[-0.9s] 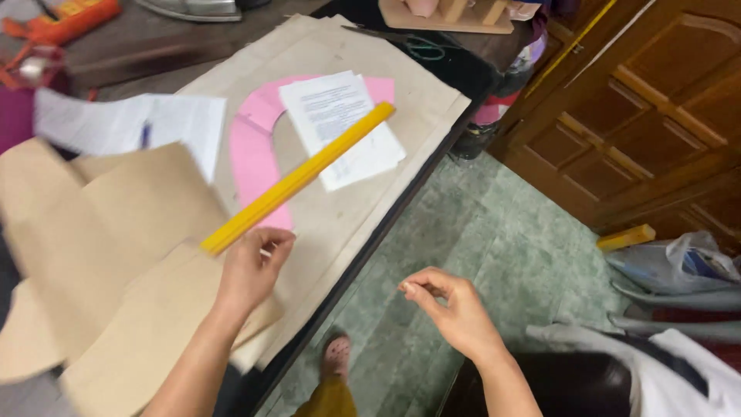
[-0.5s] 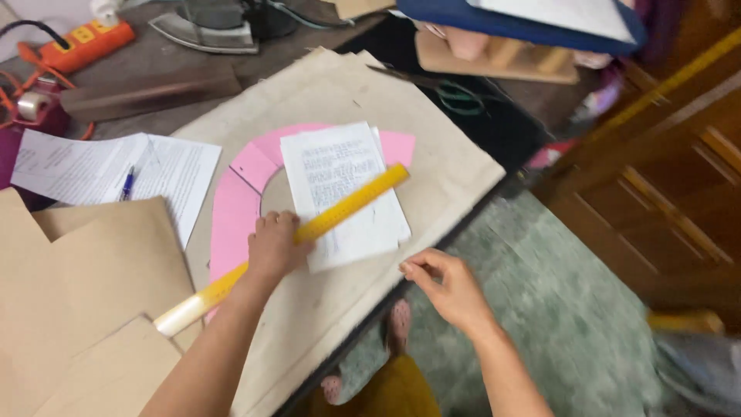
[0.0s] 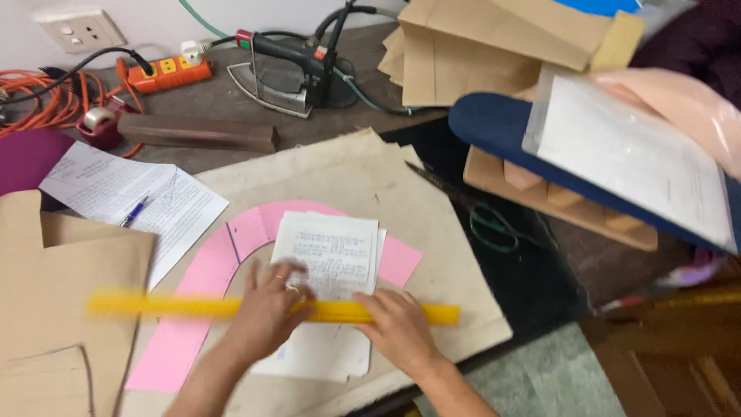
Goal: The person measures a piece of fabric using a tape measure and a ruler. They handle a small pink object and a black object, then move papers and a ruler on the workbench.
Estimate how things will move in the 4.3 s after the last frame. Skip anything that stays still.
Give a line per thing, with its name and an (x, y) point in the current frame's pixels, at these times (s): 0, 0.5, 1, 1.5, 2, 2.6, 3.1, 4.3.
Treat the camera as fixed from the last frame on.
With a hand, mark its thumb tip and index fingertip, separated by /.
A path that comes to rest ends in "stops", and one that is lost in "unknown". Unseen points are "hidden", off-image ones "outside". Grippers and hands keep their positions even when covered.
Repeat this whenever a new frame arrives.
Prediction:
yellow ruler: (273, 309) (419, 219) stops
stack of handwritten white papers: (324, 290) (318, 286) (323, 289) (337, 284) (345, 304) (358, 251) (482, 160) (597, 130)
left hand: (311, 315)/(309, 310) (295, 302)/(255, 287) (287, 274)/(288, 280) (282, 279)/(307, 266) (302, 301)/(330, 282) (329, 276)/(328, 277) (475, 195)/(463, 192) (397, 246)/(397, 239)
right hand: (359, 329)/(356, 295) (437, 256)/(446, 237) (367, 288)/(370, 291) (365, 263)/(360, 253) (360, 290)/(355, 270) (390, 269)/(390, 245) (572, 204)/(545, 190) (514, 173)/(514, 170)

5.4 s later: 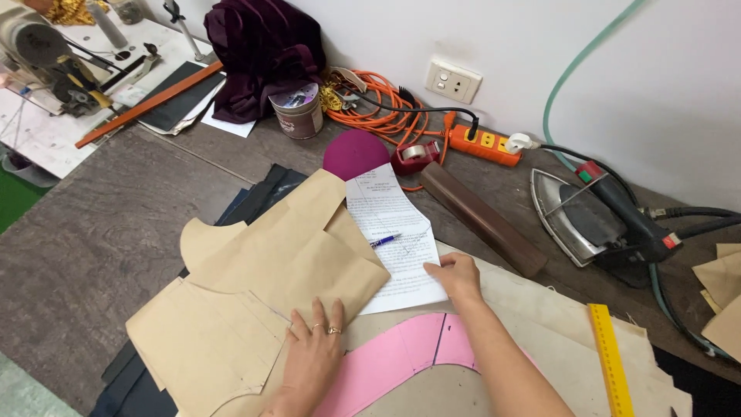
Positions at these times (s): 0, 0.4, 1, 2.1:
printed white paper pattern piece: (391, 241) (485, 279) (490, 368) outside
brown paper pattern pieces: (255, 299) (256, 297) (267, 306) (467, 384)
left hand: (325, 330)/(334, 300) (353, 344)/(350, 308) (295, 385)/(294, 327) outside/(489, 410)
right hand: (424, 265)/(441, 261) (533, 320)/(532, 319) (533, 391)/(551, 371) (551, 413)/(527, 400)

